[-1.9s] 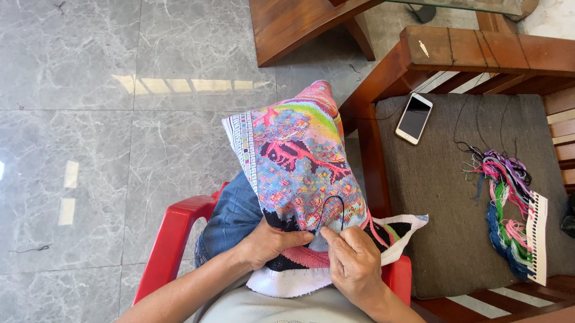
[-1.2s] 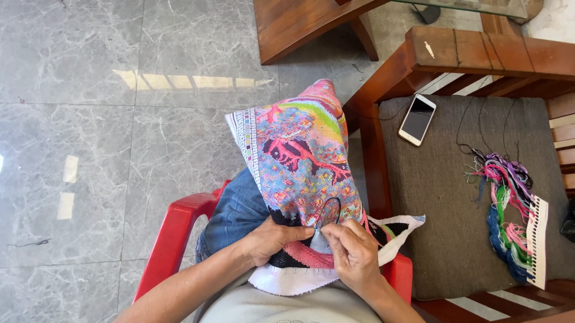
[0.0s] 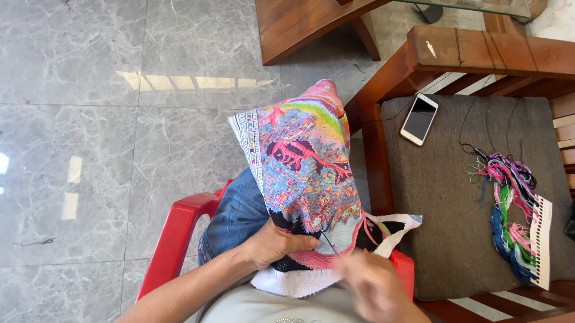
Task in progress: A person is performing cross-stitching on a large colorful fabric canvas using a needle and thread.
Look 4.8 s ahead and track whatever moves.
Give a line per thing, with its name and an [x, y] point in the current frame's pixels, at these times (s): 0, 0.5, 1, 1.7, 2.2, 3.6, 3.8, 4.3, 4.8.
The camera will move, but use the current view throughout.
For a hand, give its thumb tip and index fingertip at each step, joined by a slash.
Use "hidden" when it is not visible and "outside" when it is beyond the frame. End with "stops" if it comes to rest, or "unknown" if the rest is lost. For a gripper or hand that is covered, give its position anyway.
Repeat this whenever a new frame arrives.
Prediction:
needle with black thread: [336, 253] [388, 255] [324, 230] [321, 233] [323, 230] [328, 226] [323, 231] [341, 278] [353, 310]
left hand: [320, 243]/[323, 211] [317, 243]/[323, 217] [316, 243]/[322, 219] [318, 244]/[322, 215] [317, 240]/[318, 217] [321, 234]/[330, 215] [323, 242]/[333, 215] [324, 249]/[330, 225] [319, 246]/[326, 222]
right hand: [354, 277]/[354, 287] [408, 270]/[402, 270] [335, 235]/[329, 225] [338, 229]/[327, 230] [332, 226]/[327, 229] [333, 228]/[331, 219] [334, 234]/[327, 224] [321, 239]/[317, 234] [374, 292]/[374, 288]

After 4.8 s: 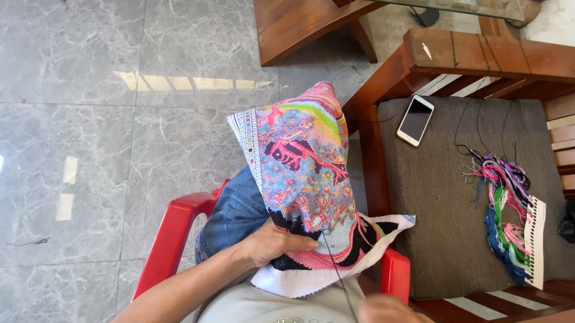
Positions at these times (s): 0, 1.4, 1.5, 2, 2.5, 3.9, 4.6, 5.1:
needle with black thread: [352, 310] [324, 228] [324, 228] [324, 228] [320, 229] [442, 286] [325, 235] [325, 235]
left hand: [318, 246]/[325, 222] [317, 236]/[323, 212] [317, 237]/[323, 213] [318, 236]/[322, 212] [315, 231]/[319, 212] [324, 248]/[330, 219] [318, 247]/[325, 224] [318, 247]/[324, 223]
right hand: [372, 291]/[372, 288] [337, 236]/[330, 227] [338, 236]/[330, 227] [337, 238]/[328, 229] [327, 234]/[324, 231] [500, 308]/[494, 309] [336, 242]/[331, 233] [336, 239]/[332, 231]

